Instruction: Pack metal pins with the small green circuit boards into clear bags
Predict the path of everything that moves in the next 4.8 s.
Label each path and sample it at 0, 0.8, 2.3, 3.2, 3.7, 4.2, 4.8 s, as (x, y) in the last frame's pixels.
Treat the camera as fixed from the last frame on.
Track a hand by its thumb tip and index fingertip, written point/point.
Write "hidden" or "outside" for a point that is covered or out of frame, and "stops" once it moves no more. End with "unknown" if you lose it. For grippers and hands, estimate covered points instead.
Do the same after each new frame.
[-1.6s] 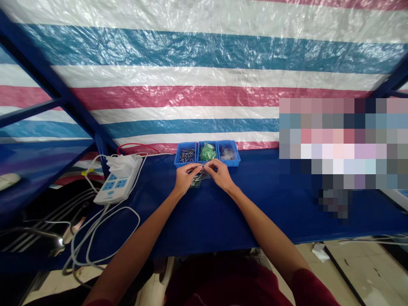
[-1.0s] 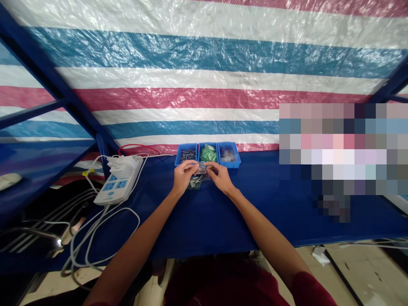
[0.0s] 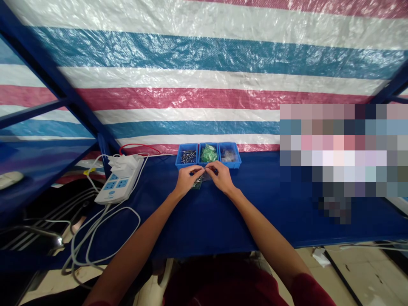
left hand: (205, 171)/(204, 171) (203, 172)/(203, 173) (201, 167)/(201, 167) (199, 164)/(200, 162) (197, 164)/(198, 166) (198, 173)/(196, 174) (201, 181)/(199, 182)
right hand: (207, 169)/(205, 170) (206, 173)/(205, 176) (209, 171)/(202, 169) (207, 169)/(206, 172) (221, 156)/(221, 154) (210, 172)/(209, 171) (205, 181)/(204, 182)

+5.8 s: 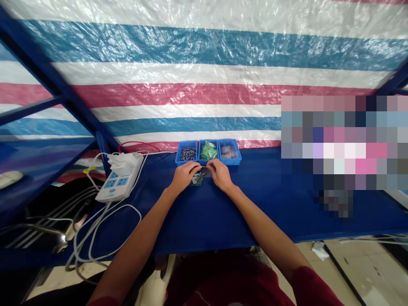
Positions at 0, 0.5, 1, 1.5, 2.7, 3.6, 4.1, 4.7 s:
thin metal pin: hidden (206, 191) (206, 191) (206, 191) (206, 191) (206, 191) (208, 186) (206, 168)
left hand: (200, 167)/(201, 168) (200, 166)/(201, 168) (202, 166)/(203, 166) (196, 163)/(191, 169) (200, 165)/(200, 169) (186, 161)/(190, 159) (190, 160)/(193, 158) (202, 168)/(204, 168)
right hand: (208, 166)/(206, 167) (206, 166)/(205, 167) (206, 165)/(207, 172) (211, 162)/(207, 164) (205, 166)/(205, 170) (210, 161)/(208, 169) (210, 189)/(209, 187) (207, 165)/(207, 167)

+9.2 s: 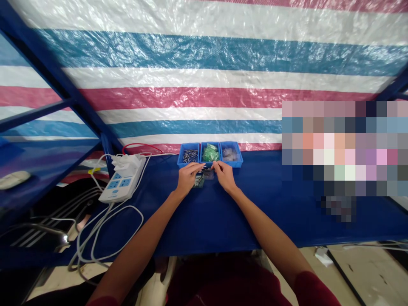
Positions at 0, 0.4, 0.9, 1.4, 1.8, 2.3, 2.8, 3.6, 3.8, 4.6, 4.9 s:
left hand: (202, 167)/(206, 165) (203, 168)/(205, 164) (201, 164)/(200, 166) (208, 172)/(206, 170) (173, 146)/(174, 145) (201, 177)/(199, 176) (202, 177)/(200, 176) (207, 170)/(206, 172) (206, 168)/(206, 170) (204, 169)/(205, 171) (203, 168)/(202, 173)
right hand: (214, 162)/(212, 171) (207, 168)/(207, 171) (210, 164)/(210, 174) (212, 162)/(211, 172) (214, 162)/(211, 171) (208, 180)/(207, 175) (210, 178)/(211, 177) (211, 165)/(210, 168) (211, 166)/(209, 167) (209, 168)/(208, 171) (207, 171)/(205, 173)

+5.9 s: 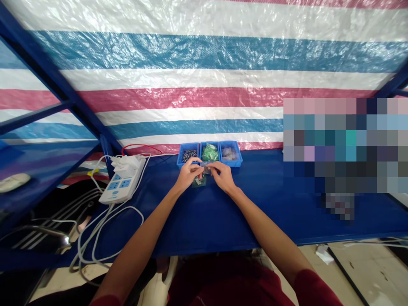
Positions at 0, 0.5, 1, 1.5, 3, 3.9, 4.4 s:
left hand: (205, 169)/(203, 163) (204, 167)/(203, 169) (205, 168)/(203, 168) (203, 166)/(204, 165) (205, 169)/(204, 168) (203, 166)/(200, 158) (198, 163)/(199, 166)
right hand: (212, 168)/(205, 168) (210, 167)/(206, 167) (208, 167)/(207, 170) (209, 167)/(206, 168) (208, 167)/(207, 169) (208, 170)/(203, 167) (221, 158)/(223, 150)

